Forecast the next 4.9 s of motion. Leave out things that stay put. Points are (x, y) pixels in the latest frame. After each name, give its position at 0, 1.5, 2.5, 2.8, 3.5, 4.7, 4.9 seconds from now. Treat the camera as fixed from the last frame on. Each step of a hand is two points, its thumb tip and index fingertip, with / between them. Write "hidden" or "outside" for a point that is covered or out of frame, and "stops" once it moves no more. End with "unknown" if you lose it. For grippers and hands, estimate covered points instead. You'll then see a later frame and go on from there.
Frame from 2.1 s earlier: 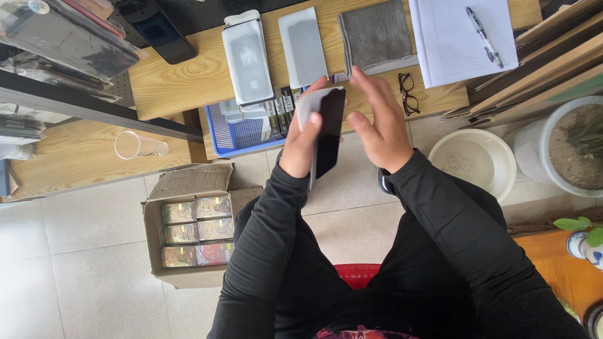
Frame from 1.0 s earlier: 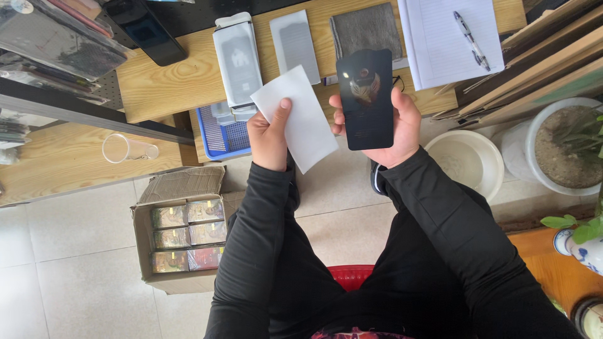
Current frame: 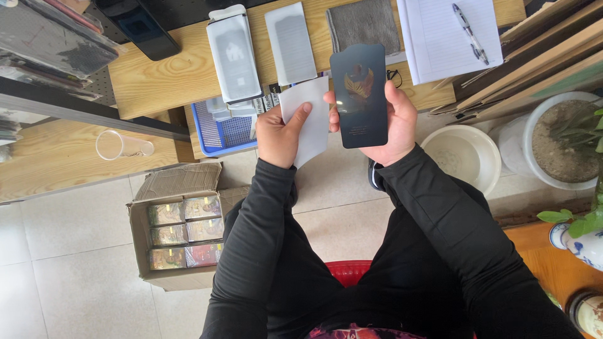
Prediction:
black screen protector with eagle logo: (360, 96) (381, 78) hidden hidden hidden hidden hidden
white translucent sleeve: (306, 121) (311, 113) (325, 134) (320, 135) (291, 123) (315, 126) (303, 127)
left hand: (307, 107)/(304, 118) (313, 111)/(313, 106) (338, 117)/(328, 115) (334, 118)/(322, 114) (246, 80)/(263, 79) (302, 91)/(305, 95) (267, 78)/(281, 84)
right hand: (392, 84)/(344, 84) (395, 73)/(423, 31) (336, 110)/(334, 94) (328, 115)/(333, 105) (293, 165)/(294, 179) (309, 124)/(312, 130) (297, 141)/(296, 147)

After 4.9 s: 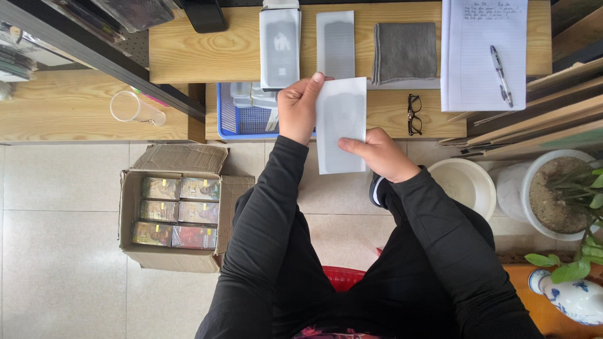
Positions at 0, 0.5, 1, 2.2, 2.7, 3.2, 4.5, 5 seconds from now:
white translucent sleeve: (341, 125) (398, 82) (356, 82) (281, 43) stops
white translucent sleeve: (335, 45) (335, 45) (335, 45) (335, 45) (335, 45) (342, 66) (369, 116) (348, 107)
black screen protector with eagle logo: hidden hidden hidden hidden hidden hidden (364, 73) (337, 55)
left hand: (319, 72)/(329, 80) (362, 128)/(360, 124) (341, 95)/(341, 97) (301, 75)/(278, 51) (346, 82)/(338, 96) (338, 90)/(333, 99) (349, 105)/(372, 115) (319, 82)/(370, 97)
right hand: (336, 137)/(332, 143) (390, 96)/(379, 98) (358, 114)/(352, 129) (339, 132)/(337, 141) (384, 99)/(380, 118) (376, 107)/(373, 115) (349, 148)/(350, 142) (346, 148)/(341, 145)

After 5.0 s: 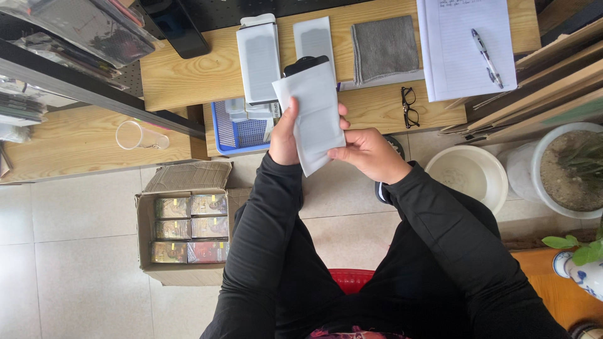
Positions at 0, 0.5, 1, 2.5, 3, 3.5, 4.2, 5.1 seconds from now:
white translucent sleeve: (312, 117) (308, 115) (405, 158) (356, 138) (347, 139) (308, 127) (338, 142) (337, 139)
black screen protector with eagle logo: (305, 65) (295, 56) (388, 110) (343, 143) (342, 139) (308, 123) (336, 143) (336, 139)
left hand: (290, 94)/(343, 101) (280, 93)/(337, 98) (361, 137)/(407, 164) (315, 108)/(368, 119) (320, 114)/(360, 109) (281, 99)/(321, 96) (311, 121)/(336, 113) (317, 109)/(343, 107)
right hand: (329, 152)/(325, 150) (330, 153)/(330, 160) (423, 115)/(370, 80) (378, 109)/(363, 78) (368, 131)/(361, 85) (321, 188)/(299, 151) (362, 143)/(338, 105) (343, 160)/(325, 119)

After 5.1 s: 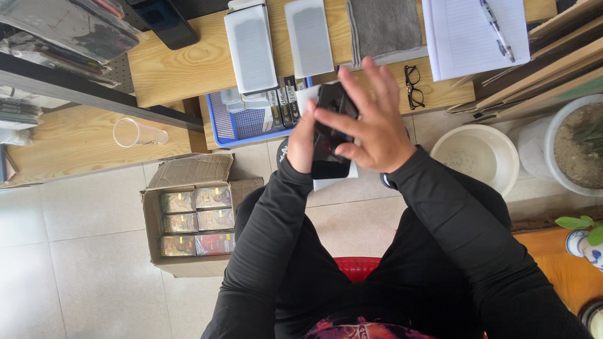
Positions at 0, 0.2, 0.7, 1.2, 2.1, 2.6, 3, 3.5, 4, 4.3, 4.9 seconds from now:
white translucent sleeve: (325, 139) (335, 143) (284, 115) (322, 138) (320, 132) (327, 131) (320, 128) (315, 116) (269, 103) stops
black screen protector with eagle logo: (333, 130) (345, 141) (297, 111) (330, 133) (336, 137) (335, 134) (326, 123) (321, 111) (272, 99) stops
left hand: (311, 100)/(339, 96) (330, 107)/(365, 126) (261, 86)/(310, 75) (310, 104)/(336, 96) (319, 107)/(356, 105) (320, 105)/(343, 93) (298, 94)/(342, 90) (290, 89)/(317, 80) (233, 80)/(269, 58) (231, 80)/(243, 53) (229, 83)/(251, 52)
right hand: (340, 154)/(319, 111) (362, 132)/(344, 81) (309, 197)/(282, 164) (340, 158)/(312, 121) (361, 124)/(349, 73) (349, 131)/(336, 84) (353, 118)/(342, 69) (347, 121)/(332, 78) (333, 156)/(307, 122) (325, 178)/(301, 136) (337, 165)/(316, 121)

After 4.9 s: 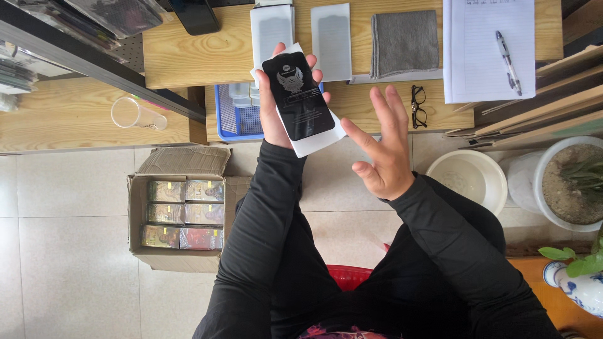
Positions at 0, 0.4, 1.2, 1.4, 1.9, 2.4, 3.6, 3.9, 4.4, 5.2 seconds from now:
white translucent sleeve: (298, 102) (313, 108) (348, 145) (328, 123) (344, 139) (359, 142) (336, 117) (338, 114) (326, 112) (331, 114)
black screen protector with eagle logo: (298, 96) (321, 102) (368, 149) (335, 118) (354, 136) (365, 145) (350, 125) (355, 126) (423, 97) (409, 101)
left hand: (258, 73)/(284, 47) (286, 74)/(305, 51) (373, 139)/(382, 97) (320, 90)/(343, 62) (344, 102)/(378, 92) (365, 112)/(388, 90) (341, 98)/(333, 62) (358, 107)/(337, 64) (317, 90)/(326, 81) (327, 97)/(327, 109)
right hand: (359, 170)/(342, 123) (344, 193)/(321, 150) (398, 150)/(382, 95) (343, 197)/(319, 155) (363, 161)/(345, 115) (397, 136)/(395, 83) (361, 119)/(369, 82) (346, 134)/(362, 85) (465, 87)/(407, 80) (446, 88)/(396, 80)

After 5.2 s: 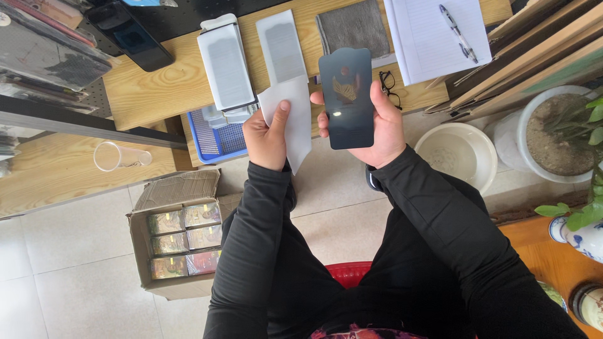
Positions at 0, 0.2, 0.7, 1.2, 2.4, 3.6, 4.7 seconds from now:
white translucent sleeve: (291, 122) (291, 123) (295, 123) (296, 118) (315, 123) (319, 138) (325, 115)
left hand: (283, 106)/(286, 118) (283, 105)/(286, 118) (290, 104)/(287, 112) (290, 104)/(288, 109) (324, 117)/(321, 112) (325, 120)/(315, 117) (326, 126)/(323, 118)
right hand: (379, 80)/(331, 82) (378, 78)/(328, 82) (379, 80)/(330, 87) (378, 87)/(329, 95) (336, 102)/(375, 54) (323, 121)/(325, 113) (337, 98)/(332, 111)

